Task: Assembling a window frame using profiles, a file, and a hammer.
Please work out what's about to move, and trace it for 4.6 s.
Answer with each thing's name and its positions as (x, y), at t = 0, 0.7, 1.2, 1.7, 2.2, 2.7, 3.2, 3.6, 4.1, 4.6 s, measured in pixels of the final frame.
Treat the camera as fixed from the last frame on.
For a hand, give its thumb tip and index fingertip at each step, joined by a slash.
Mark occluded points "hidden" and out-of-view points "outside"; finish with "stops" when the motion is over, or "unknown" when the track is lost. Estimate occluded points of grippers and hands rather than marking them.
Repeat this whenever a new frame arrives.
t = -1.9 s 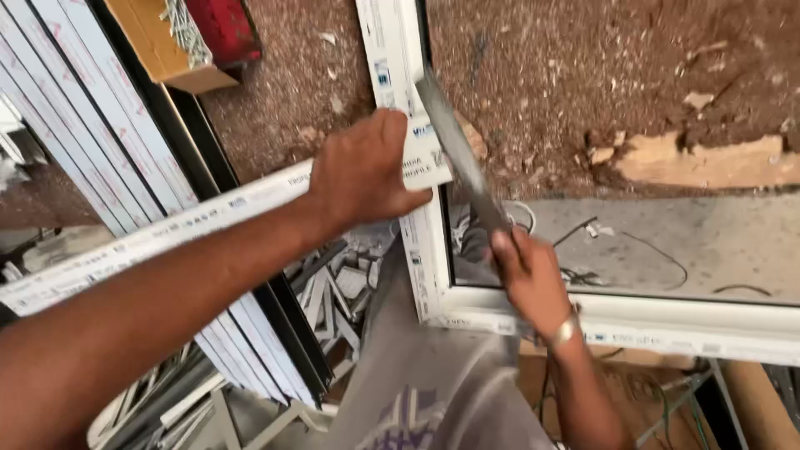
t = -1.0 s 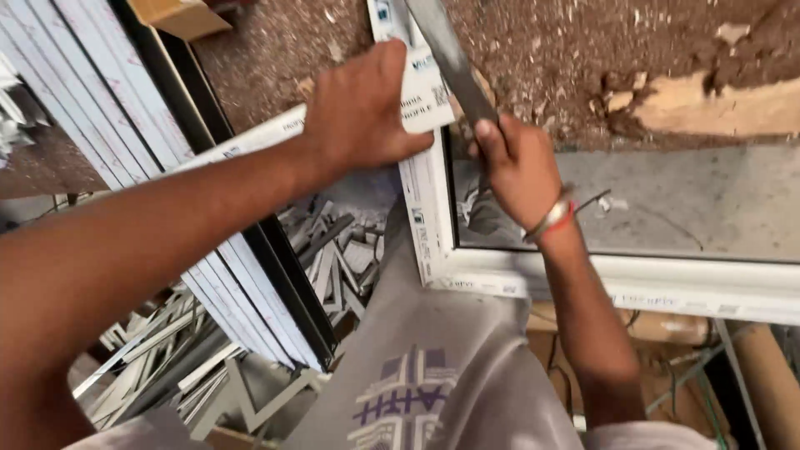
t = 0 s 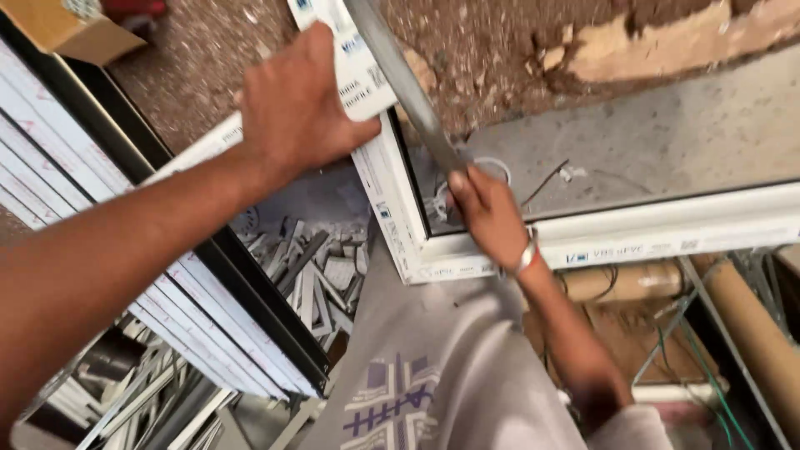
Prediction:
flat metal file: (406, 87) (395, 2) (401, 43) (439, 58) (458, 118) (453, 102) (415, 92) (421, 106) (426, 66) (397, 55)
long white uPVC profile: (206, 148) (205, 132) (187, 138) (227, 107) (157, 168) (148, 183) (150, 155) (134, 169) (142, 159) (64, 247)
left hand: (378, 111)/(343, 57) (390, 106)/(349, 40) (369, 101)/(326, 47) (414, 103)/(375, 45) (377, 102)/(335, 42) (374, 99)/(330, 46) (367, 92)/(319, 32) (372, 89)/(320, 29) (383, 99)/(336, 42) (397, 157)/(356, 93)
right hand: (450, 175)/(452, 198) (447, 107)/(448, 139) (441, 137)/(444, 166) (468, 152)/(461, 169) (492, 197)/(490, 219) (484, 183)/(483, 207) (457, 171)/(461, 196) (458, 177)/(454, 194) (456, 142)/(459, 172) (437, 137)/(438, 162)

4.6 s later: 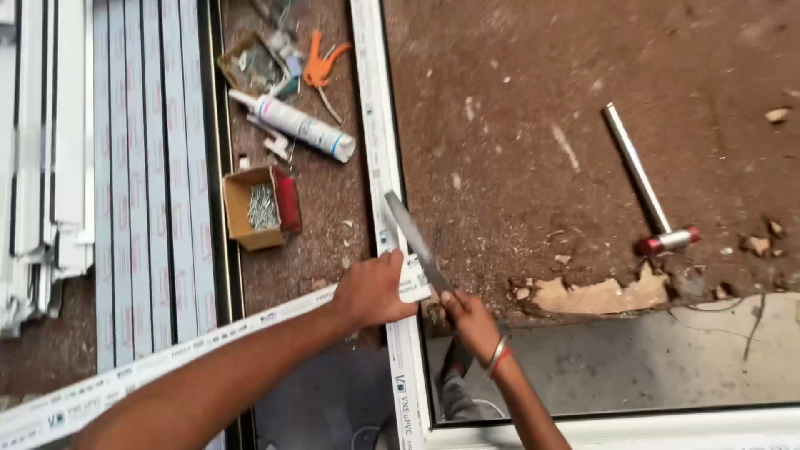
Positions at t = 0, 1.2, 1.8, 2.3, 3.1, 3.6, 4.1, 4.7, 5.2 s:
flat metal file: (416, 244) (419, 202) (463, 228) (508, 255) (574, 228) (500, 225) (467, 234) (449, 217) (464, 228)
long white uPVC profile: (175, 359) (273, 326) (191, 328) (153, 309) (271, 301) (272, 298) (224, 316) (244, 306) (202, 318)
left hand: (420, 302)/(394, 262) (408, 240)/(390, 212) (448, 234)/(441, 217) (451, 237)/(442, 226) (446, 236)/(432, 217) (439, 192)/(427, 203) (426, 186)/(423, 205) (424, 186)/(411, 171) (425, 194)/(418, 175)
right hand: (444, 295)/(446, 315) (454, 248)/(457, 262) unknown

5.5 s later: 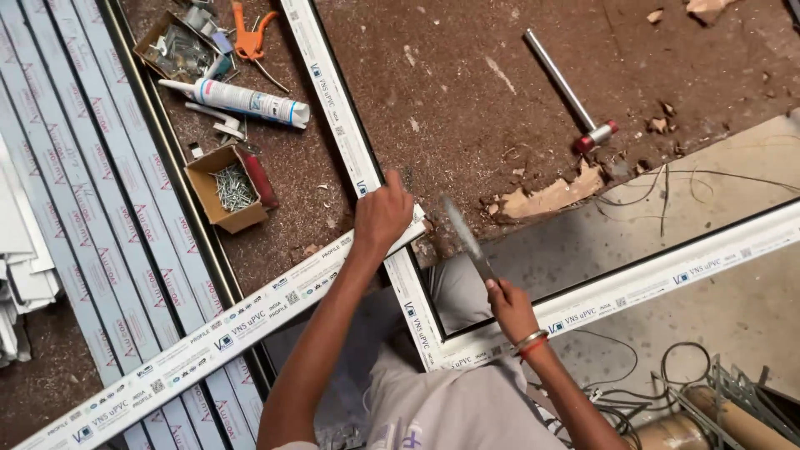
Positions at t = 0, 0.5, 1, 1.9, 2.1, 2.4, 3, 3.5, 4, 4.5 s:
flat metal file: (468, 241) (457, 257) (467, 264) (463, 232) (454, 234) (429, 209) (455, 217) (415, 195) (410, 190) (443, 226)
long white uPVC profile: (206, 350) (198, 343) (176, 347) (243, 336) (246, 333) (256, 324) (267, 292) (260, 278) (256, 272) (270, 282)
left hand: (403, 187)/(396, 186) (444, 212)/(406, 198) (444, 250)/(429, 221) (427, 236)/(399, 218) (430, 237)/(401, 219) (431, 238)/(403, 220) (408, 190)/(387, 191) (381, 173)/(375, 176) (376, 178)/(367, 190) (386, 189)/(376, 212)
right hand: (490, 280)/(492, 298) (472, 288)/(481, 306) (483, 293)/(489, 311) (487, 274)/(494, 293) (480, 273)/(488, 291) (460, 250)/(468, 267) (475, 259)/(479, 273) (432, 219)/(436, 234) (419, 199)/(426, 212) (466, 266)/(473, 285)

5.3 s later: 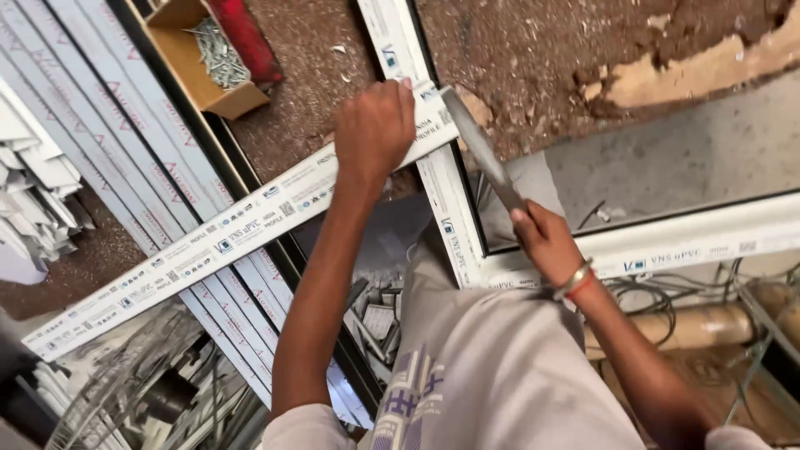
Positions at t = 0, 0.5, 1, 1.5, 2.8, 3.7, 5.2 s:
flat metal file: (481, 150) (498, 181) (447, 77) (526, 156) (450, 84) (469, 123) (465, 100)
long white uPVC profile: (244, 229) (234, 224) (229, 225) (225, 224) (238, 215) (234, 216) (214, 202)
left hand: (401, 77)/(398, 102) (410, 75)/(405, 101) (409, 76)/(401, 99) (410, 78)/(402, 104) (407, 75)/(402, 106) (416, 114)/(404, 127) (397, 40)/(384, 79)
right hand: (510, 201)/(511, 217) (528, 227)/(535, 247) (481, 139)/(488, 160) (550, 218)/(553, 242) (471, 137)/(479, 161) (494, 184)/(500, 208) (485, 165)/(484, 185)

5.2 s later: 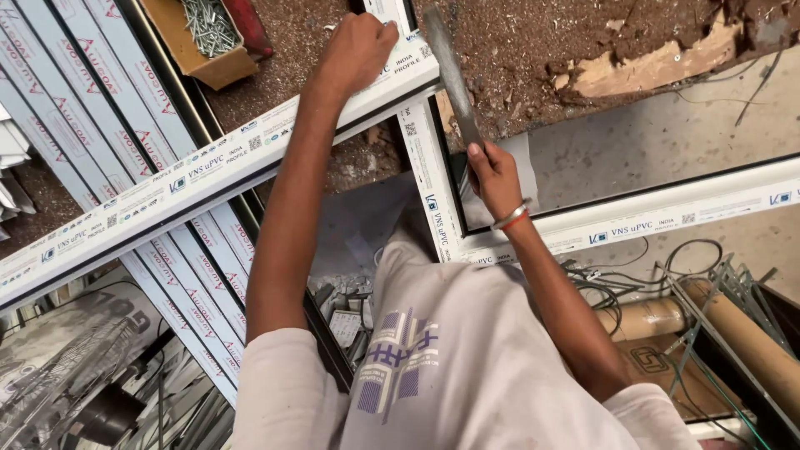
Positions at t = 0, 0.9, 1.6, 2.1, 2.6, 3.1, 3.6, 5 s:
flat metal file: (452, 81) (482, 124) (500, 176) (529, 83) (530, 89) (530, 89) (516, 63) (460, 99)
long white uPVC profile: (206, 175) (243, 184) (238, 194) (248, 197) (227, 200) (243, 200) (230, 191) (288, 158)
left hand: (390, 26)/(376, 64) (414, 58)/(398, 94) (415, 71)/(405, 96) (439, 76)/(436, 70) (437, 62)/(425, 74) (433, 61)/(423, 72) (415, 50)/(413, 64) (416, 65)/(412, 87)
right hand: (472, 143)/(470, 164) (507, 184)/(510, 206) (522, 228)/(519, 247) (530, 113)/(545, 89) (456, 116)/(455, 107) (455, 93)/(459, 105) (514, 78)/(539, 56) (482, 172)/(473, 126)

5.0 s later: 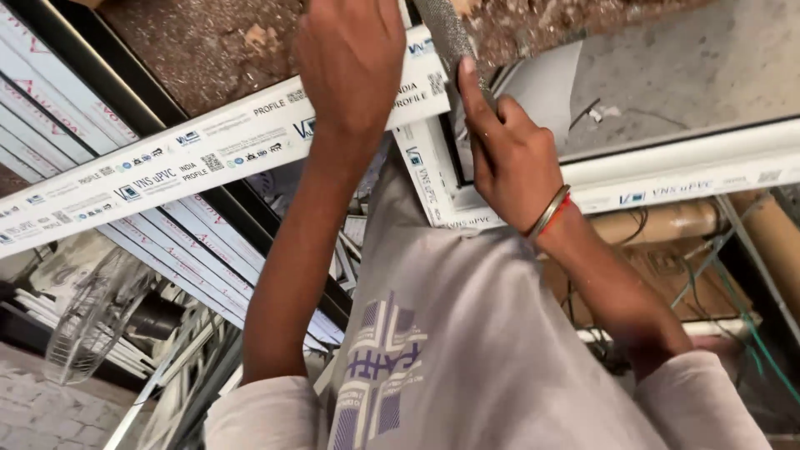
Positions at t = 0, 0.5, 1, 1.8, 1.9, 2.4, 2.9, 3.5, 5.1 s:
flat metal file: (452, 44) (454, 64) (432, 79) (411, 29) (440, 114) (448, 117) (468, 116) (470, 121) (469, 146)
long white uPVC profile: (188, 160) (192, 166) (178, 156) (184, 141) (182, 149) (140, 170) (115, 174) (102, 183) (67, 226)
left hand: outside/(374, 12) outside outside outside outside outside (392, 22)/(371, 10) (387, 18)/(368, 3) (381, 0)/outside
right hand: (485, 147)/(473, 84) (477, 186)/(469, 127) (463, 176)/(453, 125) (449, 157)/(443, 93) (466, 194)/(461, 145) (470, 191)/(470, 147) (473, 178)/(483, 135) (472, 176)/(484, 128) (479, 192)/(495, 147)

